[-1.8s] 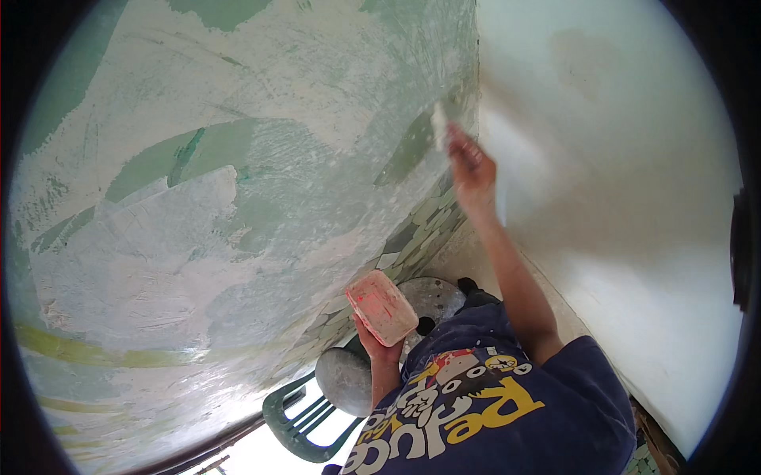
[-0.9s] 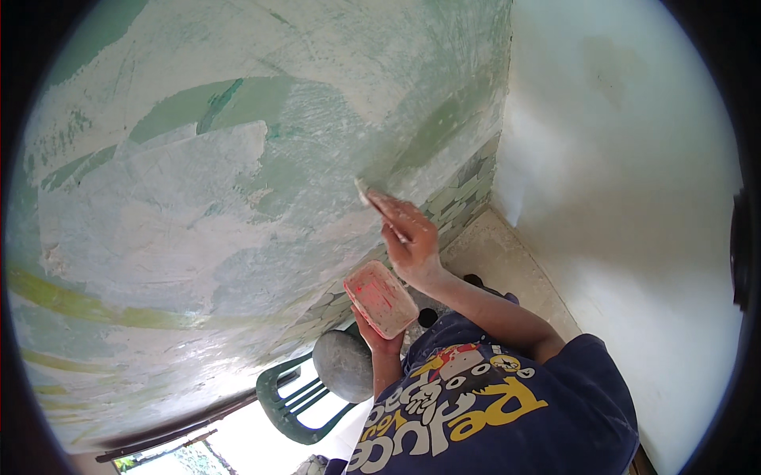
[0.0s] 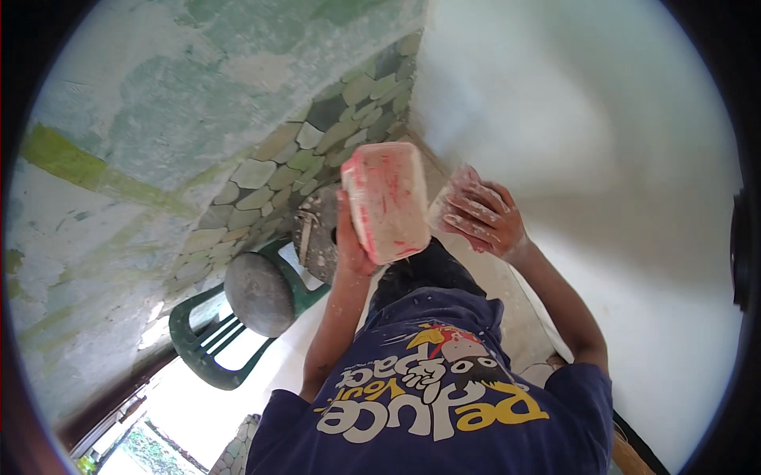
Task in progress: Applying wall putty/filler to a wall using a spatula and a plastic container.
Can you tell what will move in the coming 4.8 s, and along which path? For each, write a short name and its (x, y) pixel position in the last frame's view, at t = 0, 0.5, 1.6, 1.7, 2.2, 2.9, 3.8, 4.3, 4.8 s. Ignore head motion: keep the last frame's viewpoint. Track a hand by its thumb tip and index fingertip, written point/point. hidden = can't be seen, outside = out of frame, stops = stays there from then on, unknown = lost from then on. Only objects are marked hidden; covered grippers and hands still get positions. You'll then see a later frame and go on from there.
red plastic putty container: (386, 202) (504, 266) (600, 377) (601, 387) (604, 409) (603, 403) (601, 403) (603, 406) (591, 397)
reddish putty spatula: (458, 204) (559, 256) (599, 407) (610, 413) (610, 425) (612, 426) (606, 423) (603, 423) (586, 412)
left hand: (335, 193)/(375, 176) (487, 242)/(499, 239) (614, 365)/(602, 366) (617, 374)/(606, 378) (621, 397)/(610, 401) (619, 390)/(610, 394) (617, 392)/(607, 394) (619, 395)/(607, 398) (608, 388)/(595, 389)
right hand: (466, 237)/(451, 217) (557, 278)/(564, 257) (597, 406)/(594, 402) (611, 415)/(610, 414) (605, 431)/(611, 426) (608, 429)/(614, 429) (605, 424)/(609, 421) (600, 428)/(603, 424) (584, 420)/(589, 408)

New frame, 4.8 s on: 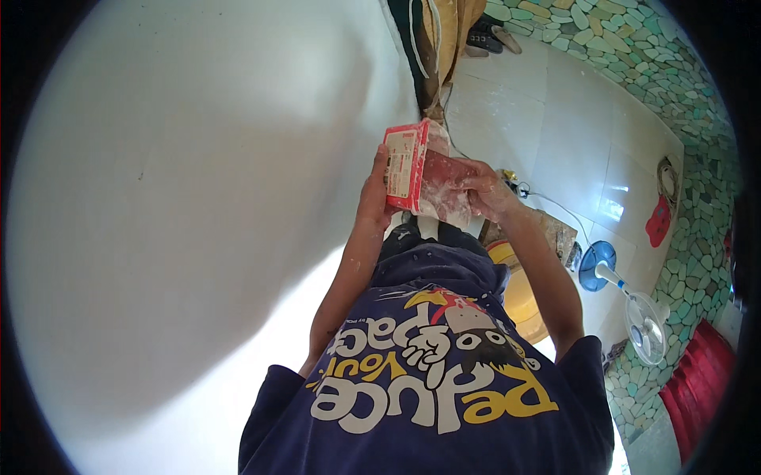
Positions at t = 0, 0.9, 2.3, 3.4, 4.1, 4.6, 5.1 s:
red plastic putty container: (416, 170) (380, 211) (376, 247) (383, 245) (383, 250) (382, 253) (380, 256)
reddish putty spatula: (444, 184) (408, 164) (409, 109) (408, 90) (384, 108) (393, 98) (403, 85)
left hand: (380, 150)/(403, 154) (345, 201)/(376, 187) (357, 229)/(384, 230) (365, 227)/(390, 230) (367, 230)/(390, 233) (365, 232)/(388, 234) (363, 238)/(386, 240)
right hand: (459, 187)/(438, 167) (428, 166)/(412, 143) (414, 116)/(413, 106) (405, 101)/(400, 86) (382, 122)/(384, 103) (399, 115)/(393, 94) (404, 106)/(404, 89)

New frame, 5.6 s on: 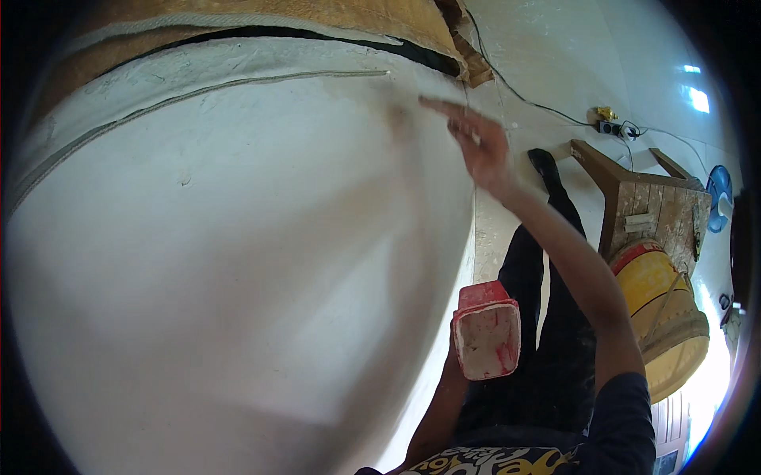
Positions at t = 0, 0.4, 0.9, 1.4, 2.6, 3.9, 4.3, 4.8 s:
reddish putty spatula: (442, 110) (404, 90) (397, 67) (440, 101) (429, 118) (437, 131) (408, 155) (444, 79)
right hand: (449, 129)/(421, 107) (424, 104)/(394, 89) (419, 92)/(401, 67) (443, 121)/(422, 96) (437, 129)/(413, 110) (444, 132)/(425, 120) (416, 156)/(396, 139) (452, 96)/(440, 82)

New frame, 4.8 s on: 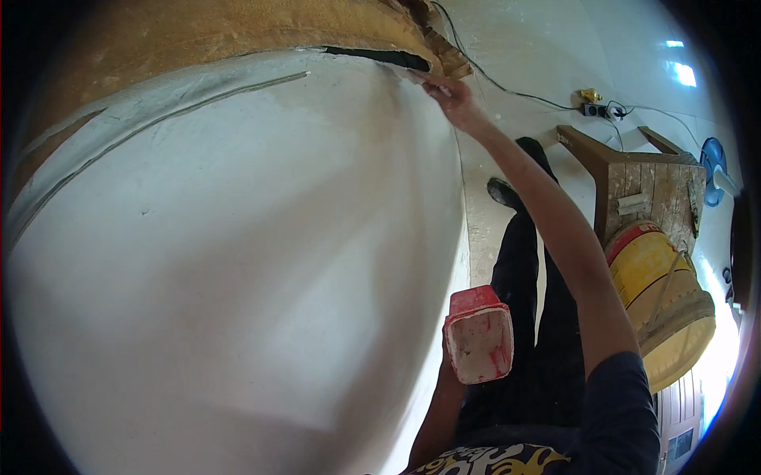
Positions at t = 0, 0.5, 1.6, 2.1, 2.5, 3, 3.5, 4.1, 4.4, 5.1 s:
reddish putty spatula: (415, 78) (438, 141) (414, 72) (435, 111) (405, 70) (404, 72) (427, 85) (414, 55) (412, 112) (406, 76)
right hand: (424, 95)/(411, 82) (444, 150)/(426, 136) (429, 85)/(415, 72) (441, 119)/(417, 105) (409, 70)/(399, 61) (418, 83)/(404, 69) (436, 95)/(423, 84) (427, 59)/(422, 56) (427, 122)/(411, 107) (419, 83)/(411, 71)

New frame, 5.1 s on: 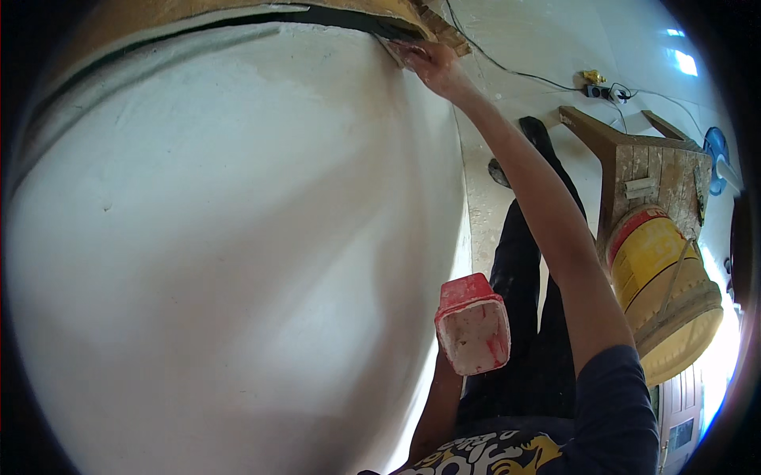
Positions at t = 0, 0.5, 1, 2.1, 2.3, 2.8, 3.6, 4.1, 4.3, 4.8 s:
red plastic putty container: (472, 324) (470, 315) (470, 318) (475, 323) (472, 323) (474, 327) (474, 326) (474, 308) (469, 297) (468, 288)
reddish putty spatula: (396, 52) (432, 107) (412, 140) (428, 110) (413, 93) (438, 92) (418, 55) (441, 109) (439, 73) (465, 157)
left hand: (437, 311)/(473, 294) (439, 303)/(469, 287) (444, 305)/(473, 288) (441, 311)/(478, 294) (439, 312)/(476, 294) (443, 315)/(478, 297) (443, 313)/(479, 298) (429, 301)/(459, 285) (428, 290)/(456, 273) (427, 274)/(453, 251)
right hand: (410, 59)/(401, 47) (448, 95)/(438, 97) (433, 158)/(412, 135) (437, 106)/(423, 95) (423, 95)/(412, 84) (450, 97)/(438, 81) (429, 62)/(417, 48) (453, 97)/(436, 92) (442, 79)/(429, 74) (468, 164)/(453, 149)

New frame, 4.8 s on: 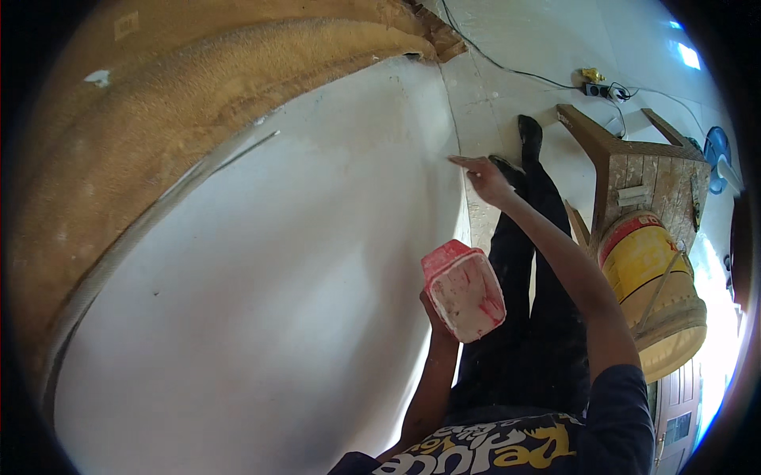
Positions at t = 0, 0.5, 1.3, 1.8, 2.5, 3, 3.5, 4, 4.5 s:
red plastic putty container: (464, 291) (467, 194) (479, 165) (497, 190) (466, 199) (469, 234) (485, 236) stops
reddish putty spatula: (463, 163) (557, 130) (495, 173) (509, 207) (524, 205) (446, 106) (407, 93) (430, 82) (422, 79)
left hand: (426, 278)/(451, 257) (420, 194)/(448, 173) (426, 151)/(456, 140) (456, 155)/(481, 159) (426, 189)/(457, 179) (437, 226)/(463, 213) (455, 228)/(481, 218) stops
right hand: (466, 169)/(450, 156) (580, 129)/(567, 114) (497, 180)/(491, 154) (518, 204)/(498, 179) (538, 199)/(531, 194) (452, 103)/(446, 96) (407, 108)/(409, 98) (435, 80)/(430, 78) (426, 70)/(421, 66)

